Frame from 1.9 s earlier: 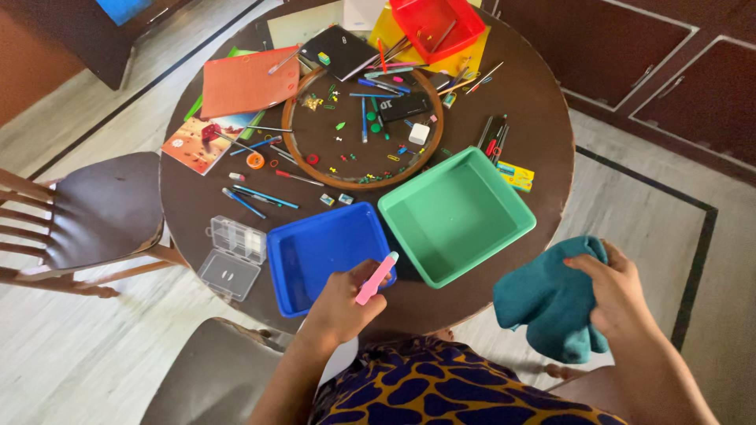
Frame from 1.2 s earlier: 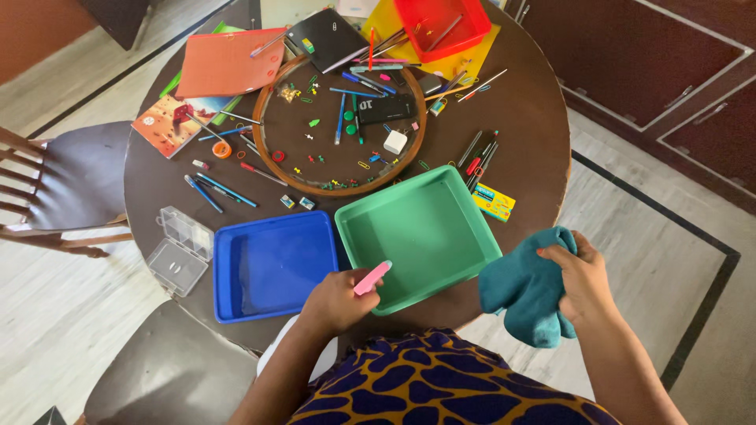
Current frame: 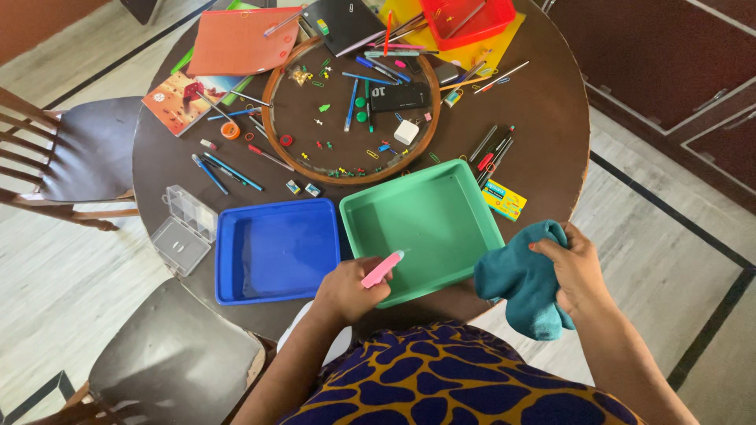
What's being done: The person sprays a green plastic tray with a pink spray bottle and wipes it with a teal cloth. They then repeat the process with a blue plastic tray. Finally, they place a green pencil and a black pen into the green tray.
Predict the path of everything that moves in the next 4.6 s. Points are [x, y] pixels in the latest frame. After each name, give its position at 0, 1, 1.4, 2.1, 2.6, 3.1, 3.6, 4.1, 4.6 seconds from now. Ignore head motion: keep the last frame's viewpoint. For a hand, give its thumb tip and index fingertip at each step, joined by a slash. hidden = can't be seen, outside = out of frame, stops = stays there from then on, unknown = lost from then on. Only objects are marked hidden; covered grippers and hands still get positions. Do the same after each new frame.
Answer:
green plastic tray: [422, 231] [431, 235] [468, 226] [465, 247] [359, 283] [149, 317] [121, 309] [177, 267] [290, 291]
pink and white spray bottle: [339, 313] [351, 303] [360, 270] [348, 269] [348, 269] [348, 269] [348, 269] [392, 321] [349, 412]
teal cloth: [523, 279] [481, 281] [503, 320] [489, 366] outside [383, 402] outside stops
left hand: [384, 286]/[387, 277] [369, 290]/[367, 259] [379, 271]/[366, 231] [363, 295]/[357, 286] [283, 350]/[285, 298] outside/[129, 400] [93, 415]/[106, 388] [150, 352]/[145, 317] [226, 341]/[237, 300]
right hand: [535, 246]/[539, 231] [431, 309]/[425, 287] [470, 307]/[457, 288] [466, 332]/[448, 311] [435, 379]/[402, 365] [454, 272]/[463, 255] [353, 258]/[406, 210] [385, 288]/[377, 261] [339, 387]/[336, 346]

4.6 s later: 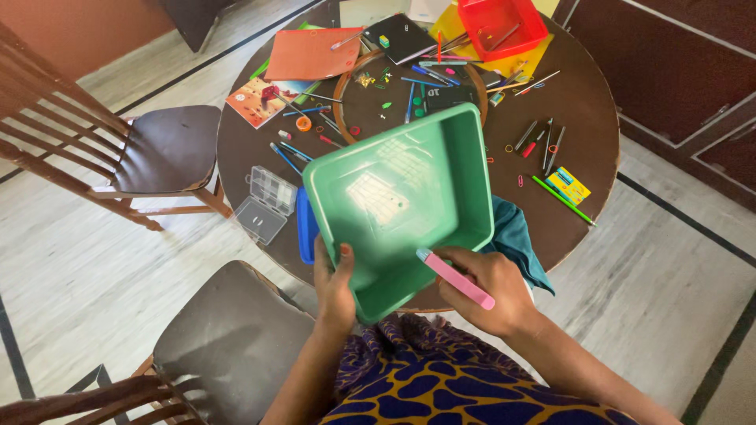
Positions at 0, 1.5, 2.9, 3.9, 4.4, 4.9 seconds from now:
green plastic tray: [399, 207] [407, 212] [463, 221] [490, 251] [489, 256] [520, 236]
pink and white spray bottle: [463, 293] [533, 307] [534, 299] [540, 356] [610, 375] [634, 401]
left hand: [346, 246]/[342, 225] [355, 235]/[354, 223] [383, 162]/[377, 209] [397, 184]/[395, 226] [388, 194]/[387, 228] [398, 186]/[438, 199]
right hand: [443, 285]/[437, 254] [503, 280]/[497, 257] [554, 248]/[537, 214] [493, 289]/[491, 285] [587, 294]/[583, 286] [613, 326]/[612, 313]

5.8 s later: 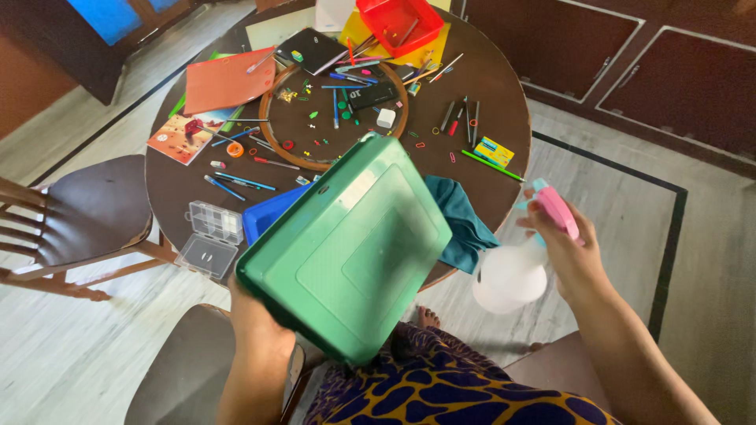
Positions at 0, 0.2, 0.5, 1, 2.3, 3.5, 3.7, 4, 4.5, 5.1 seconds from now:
green plastic tray: [348, 250] [323, 263] [318, 260] [349, 230] [380, 255] [383, 244] [381, 252] [378, 261] [372, 257] [370, 250]
pink and white spray bottle: [526, 257] [504, 196] [462, 149] [422, 151] [406, 152] stops
teal cloth: [463, 224] [463, 224] [463, 224] [463, 224] [388, 248] [383, 277] [440, 245] [423, 266] [426, 249] [363, 306]
left hand: [251, 259]/[269, 250] [230, 293]/[239, 275] [220, 287]/[248, 278] [262, 244]/[291, 238] [336, 233]/[343, 259] [321, 256]/[320, 279] [328, 273]/[322, 296] [332, 271]/[321, 298] [324, 293]/[316, 309] [308, 280]/[307, 306]
right hand: [532, 208]/[528, 197] [526, 143]/[527, 132] [456, 123]/[460, 105] [410, 135]/[415, 122] [416, 273]/[390, 226] [396, 310]/[359, 275] [461, 240]/[436, 205] [432, 276]/[403, 242] [445, 241]/[416, 211] [371, 324]/[341, 290]

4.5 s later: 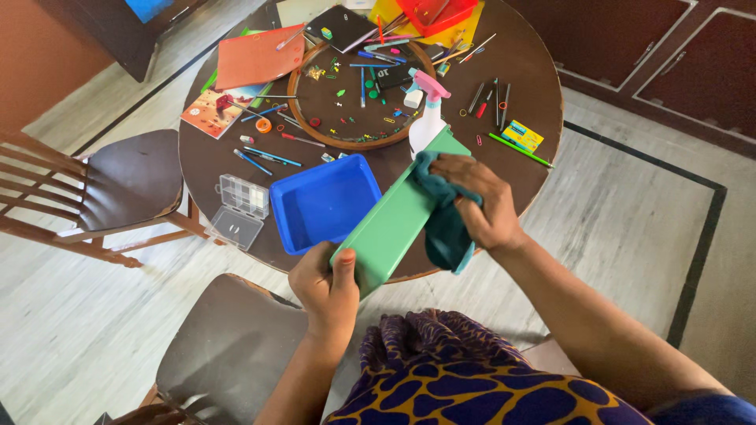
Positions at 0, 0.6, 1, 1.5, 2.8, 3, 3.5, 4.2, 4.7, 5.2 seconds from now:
green plastic tray: [396, 218] [393, 212] [381, 224] [384, 226] [375, 238] [364, 243] [371, 241] [368, 234] [359, 241] [365, 252]
teal cloth: [449, 213] [389, 261] [454, 200] [480, 201] [389, 230] [401, 213] [419, 214] [427, 215] [398, 229] [449, 228]
left hand: [350, 249]/[339, 269] [334, 238]/[330, 266] [329, 256]/[319, 285] [262, 287]/[282, 298] [296, 238]/[337, 262] [287, 243]/[324, 266] [308, 231]/[326, 267] [296, 237]/[315, 273] [283, 233]/[305, 272] [259, 276]/[276, 306]
right hand: [467, 207]/[439, 177] [395, 279]/[367, 244] [468, 170]/[453, 151] [517, 151]/[496, 138] [361, 292]/[332, 255] [386, 262]/[362, 233] [405, 213]/[390, 188] [420, 187]/[408, 163] [372, 234]/[348, 201] [450, 197]/[415, 183]

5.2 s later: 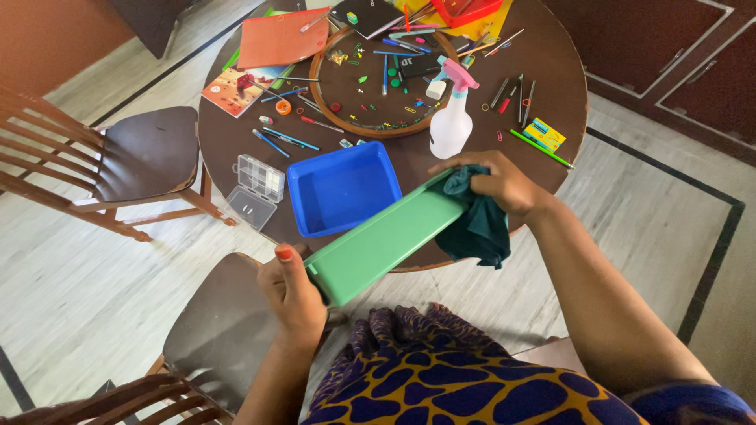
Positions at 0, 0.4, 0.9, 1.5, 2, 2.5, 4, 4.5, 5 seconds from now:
green plastic tray: [387, 240] [383, 245] [374, 256] [391, 225] [388, 215] [386, 234] [416, 228] [409, 224] [399, 213]
teal cloth: [475, 220] [477, 221] [407, 236] [445, 177] [438, 176] [413, 217] [465, 219] [458, 213] [484, 161]
left hand: [284, 256]/[295, 288] [330, 257]/[317, 265] [362, 195]/[364, 229] [353, 180]/[361, 216] [343, 195]/[344, 230] [341, 198]/[367, 213] [416, 237]/[391, 233] [385, 226]/[372, 226] [321, 216]/[353, 230]
right hand: [476, 189]/[440, 173] [456, 197]/[449, 183] [397, 223]/[387, 187] [444, 171]/[443, 151] [436, 179]/[422, 153] [385, 238]/[391, 195] [431, 172]/[443, 172] [474, 127]/[457, 139] [560, 101]/[524, 95]

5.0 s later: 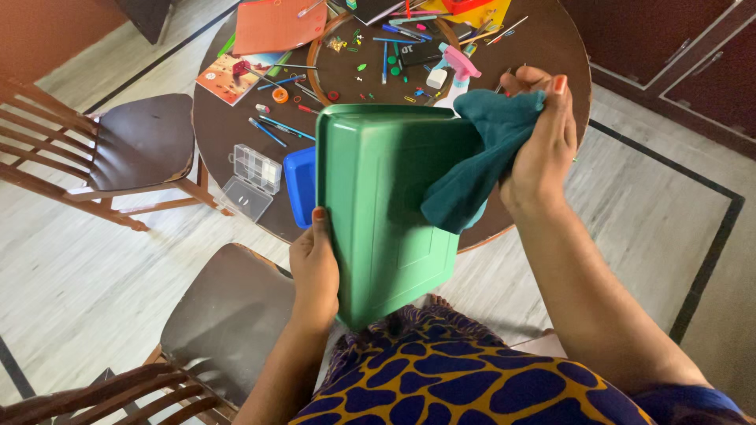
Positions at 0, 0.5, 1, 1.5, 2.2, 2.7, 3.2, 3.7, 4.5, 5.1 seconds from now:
green plastic tray: [396, 207] [353, 164] [399, 200] [354, 171] [416, 209] [392, 209] [380, 187] [379, 182] [358, 160] [362, 171]
teal cloth: [482, 153] [419, 213] [445, 174] [452, 194] [470, 170] [436, 160] [379, 147] [434, 124] [433, 161] [485, 184]
left hand: [317, 211]/[349, 225] [264, 202]/[315, 196] [335, 210]/[373, 222] [276, 206]/[319, 196] [353, 208]/[391, 225] [323, 214]/[366, 210] [301, 210]/[341, 196] [316, 199]/[353, 193] [287, 189]/[327, 181] [266, 211]/[316, 203]
right hand: [560, 92]/[524, 85] [351, 303]/[371, 273] [364, 124]/[388, 115] [393, 226]/[414, 214] [395, 92]/[417, 96] [391, 158]/[399, 102] [349, 202]/[317, 147] [400, 124]/[401, 68] [399, 179]/[393, 125] [491, 164]/[489, 146]

